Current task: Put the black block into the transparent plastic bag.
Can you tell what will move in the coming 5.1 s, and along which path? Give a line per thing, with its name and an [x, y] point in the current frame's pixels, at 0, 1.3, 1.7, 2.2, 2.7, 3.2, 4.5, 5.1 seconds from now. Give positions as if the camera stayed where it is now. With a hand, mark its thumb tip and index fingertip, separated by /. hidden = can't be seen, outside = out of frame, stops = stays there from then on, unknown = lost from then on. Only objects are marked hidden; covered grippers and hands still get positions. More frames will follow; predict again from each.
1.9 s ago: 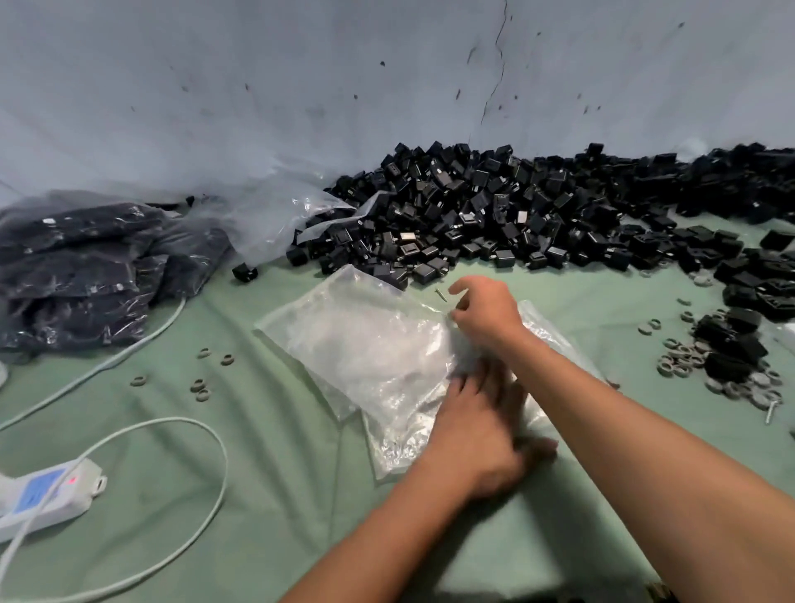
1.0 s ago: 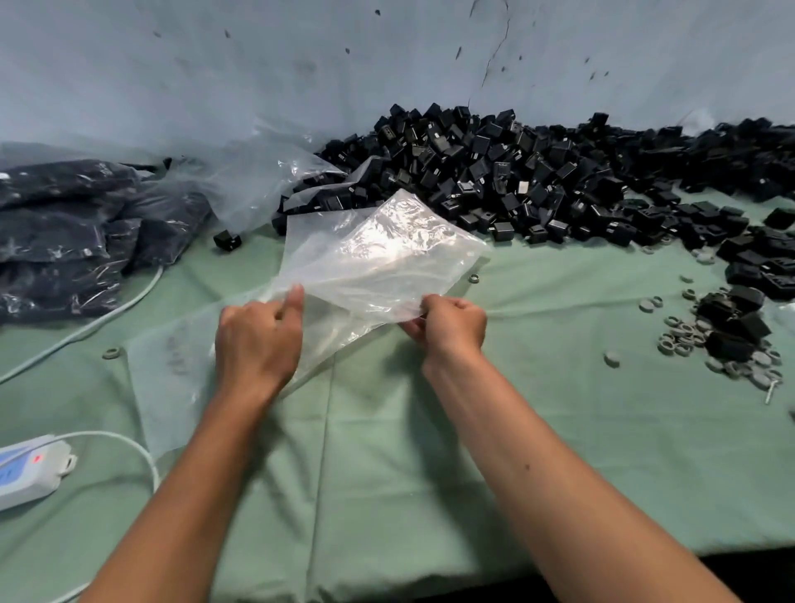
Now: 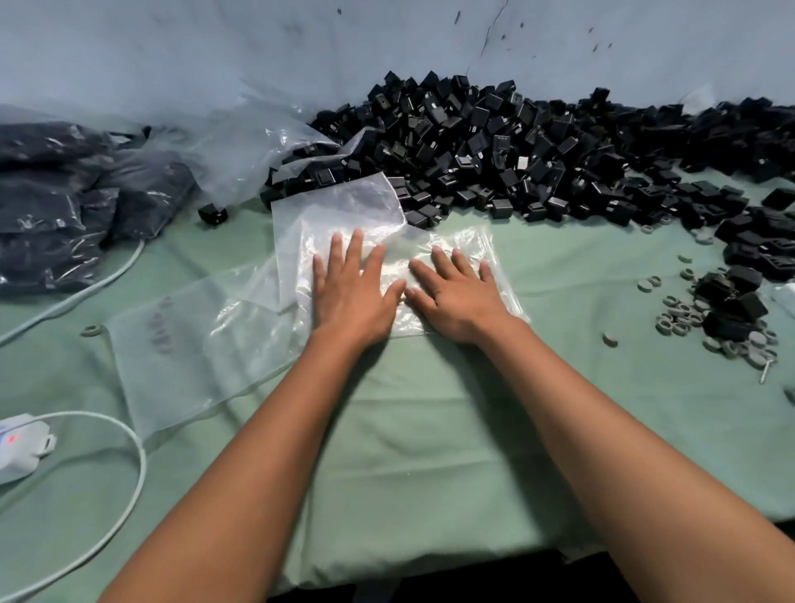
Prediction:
transparent zip bag: [410, 281] [413, 294] [398, 305] [388, 307] [384, 305] [371, 302] [377, 299] [391, 305]
black charger block: hidden [506, 243] [528, 241] [519, 231] [514, 237] [512, 269] [489, 277] [393, 319]
left hand: [404, 276]/[378, 242] [421, 267]/[419, 254] [477, 302]/[519, 267] [460, 292]/[488, 282] [512, 268]/[470, 277] [456, 285]/[463, 296] [454, 267]/[453, 282] [510, 228]/[491, 255]
right hand: [407, 286]/[414, 256] [494, 238]/[501, 237] [525, 235]/[521, 228] [513, 238]/[517, 237] [511, 238]/[519, 221] [501, 244]/[488, 247] [468, 281]/[475, 270] [463, 267]/[460, 278]

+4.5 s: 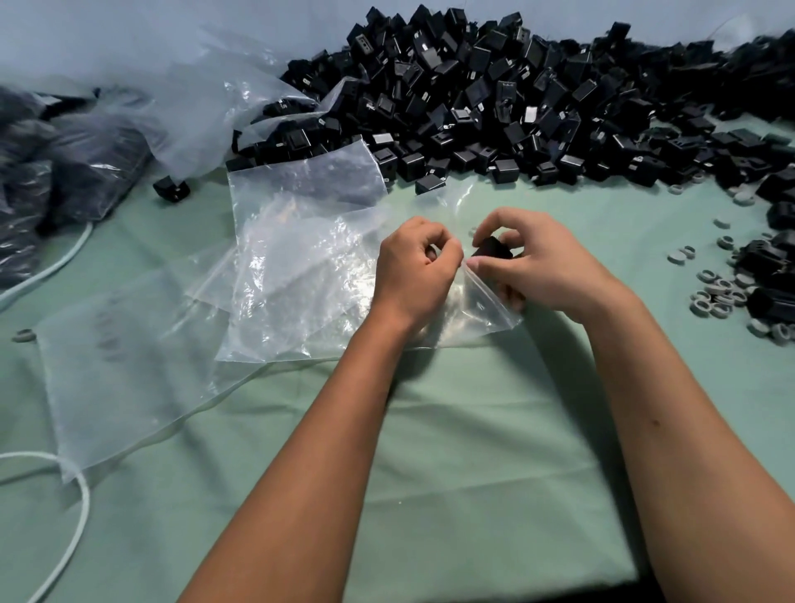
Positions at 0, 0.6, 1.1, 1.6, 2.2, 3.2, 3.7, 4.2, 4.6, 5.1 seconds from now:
transparent zip bag: [360, 286] [375, 295] [387, 303] [372, 304] [375, 312] [383, 312] [398, 310] [397, 329] [394, 325] [398, 321]
black charger block: [492, 254] [382, 306] [331, 329] [304, 358] [293, 345] [277, 371] stops
black charger block: [430, 187] [430, 187] [430, 187] [430, 187] [430, 187] [430, 187] [430, 187] [432, 187] [428, 195] [549, 268]
left hand: [450, 245]/[450, 263] [520, 195]/[496, 232] [310, 231]/[309, 234] [289, 261]/[288, 251] [291, 261]/[287, 250] [289, 254]/[287, 247] [304, 250]/[299, 243] [321, 257]/[317, 248] [321, 257]/[319, 250] [319, 260]/[312, 258]
right hand: [467, 262]/[476, 248] [462, 244]/[458, 259] [325, 325]/[315, 311] [293, 364]/[273, 353] [281, 359]/[227, 317] [270, 359]/[276, 353] [511, 234]/[526, 238] [431, 202]/[443, 195] [440, 214]/[407, 189] [513, 262]/[536, 269]

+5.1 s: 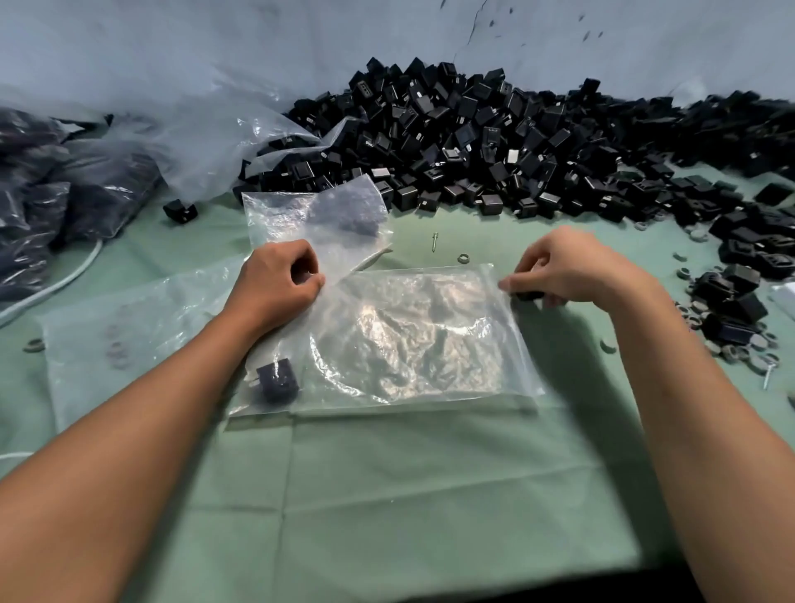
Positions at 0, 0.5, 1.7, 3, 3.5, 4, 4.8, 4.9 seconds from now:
transparent zip bag: [391, 338] [390, 339] [383, 338] [406, 333] [371, 335] stops
black charger block: [277, 380] [277, 380] [277, 380] [277, 380] [277, 380] [277, 380] [242, 352] [238, 349]
black charger block: [529, 291] [504, 319] [479, 275] hidden [290, 316] [263, 312] [234, 323] [232, 321]
left hand: [319, 280]/[313, 277] [320, 279]/[311, 277] [319, 279]/[311, 276] [495, 251]/[508, 245] [230, 227]/[240, 233] [209, 236]/[234, 253] stops
right hand: [496, 285]/[517, 292] [505, 335]/[483, 315] [469, 286]/[464, 290] unknown

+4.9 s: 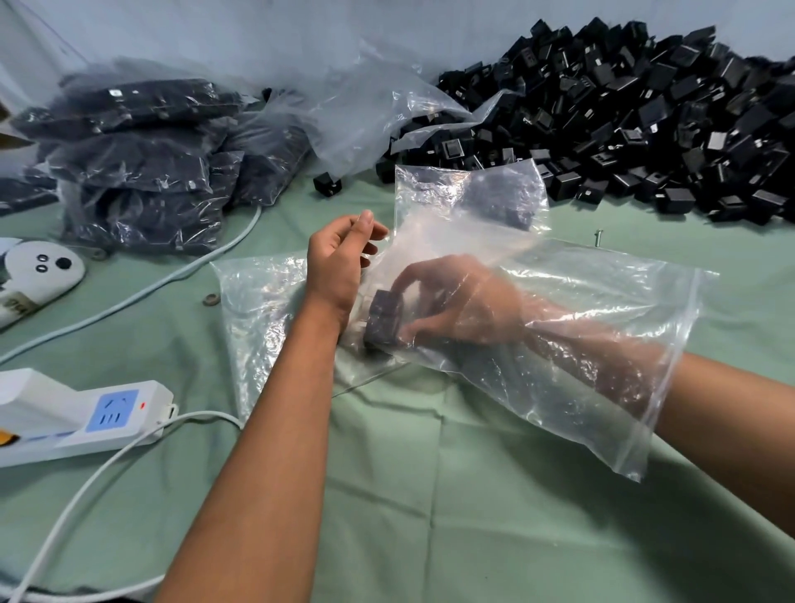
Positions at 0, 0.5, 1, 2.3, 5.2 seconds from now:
transparent zip bag: [522, 336] [529, 334] [523, 334] [563, 323] [558, 296]
black charger block: [380, 333] hidden hidden [455, 334] [455, 334]
black charger block: [385, 306] hidden hidden [454, 306] [454, 306]
black charger block: [674, 200] [674, 200] [674, 200] [729, 242] [462, 273]
left hand: [366, 214]/[383, 234] [432, 218]/[430, 230] [471, 271]/[438, 248] [775, 308]/[689, 302] [424, 223]/[434, 256]
right hand: [398, 323]/[395, 295] [406, 320]/[406, 283] [591, 320]/[559, 315] [712, 249]/[727, 228] [499, 297]/[480, 263]

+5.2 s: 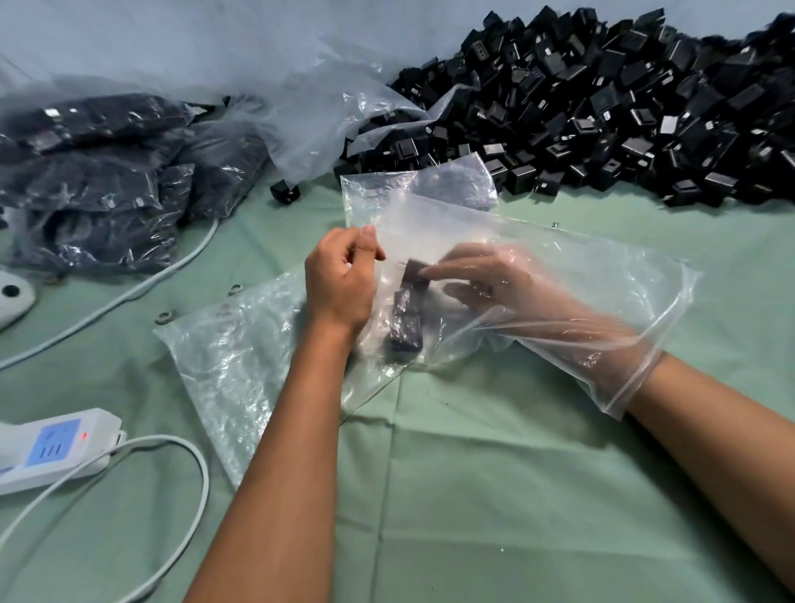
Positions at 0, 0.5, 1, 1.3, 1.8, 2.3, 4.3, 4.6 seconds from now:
transparent zip bag: [509, 292] [511, 290] [513, 291] [515, 293] [519, 292] [512, 295] [521, 304] [516, 304]
black charger block: [416, 275] [417, 281] [413, 280] [413, 282] [409, 283] [407, 288] [412, 297] [412, 297]
left hand: [369, 227]/[385, 259] [364, 231]/[376, 256] [387, 240]/[384, 255] [388, 242]/[383, 259] [385, 243]/[382, 259] [387, 250]/[387, 264] [391, 257]/[387, 273] [421, 246]/[390, 239]
right hand: [453, 297]/[431, 264] [459, 304]/[446, 269] [432, 307]/[424, 297] [442, 318]/[434, 289] [427, 294]/[409, 269] [429, 332]/[424, 280] [604, 310]/[567, 307] [694, 229]/[680, 240]

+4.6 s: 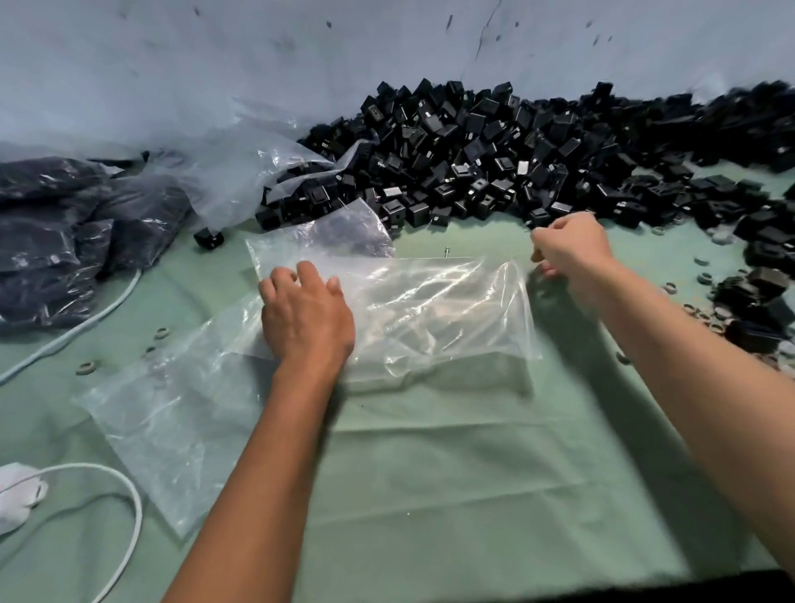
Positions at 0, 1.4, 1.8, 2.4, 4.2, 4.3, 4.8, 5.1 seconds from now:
transparent zip bag: [416, 317] [388, 317] [385, 317] [405, 315] [398, 321] [398, 321] [391, 321] [397, 328]
black charger block: hidden hidden hidden [369, 327] [342, 306] [345, 305] hidden hidden
left hand: [330, 277]/[305, 273] [474, 249]/[430, 259] [476, 266]/[473, 265] [330, 252]/[336, 263] [302, 276]/[311, 275] [308, 274]/[315, 276] [350, 276]/[333, 269] [364, 291]/[332, 267]
right hand: [541, 246]/[534, 254] [473, 296]/[465, 311] [467, 320]/[469, 324] [394, 321]/[387, 305] [357, 326]/[337, 321] [355, 321]/[346, 315] [359, 318]/[354, 317] [422, 312]/[399, 310]

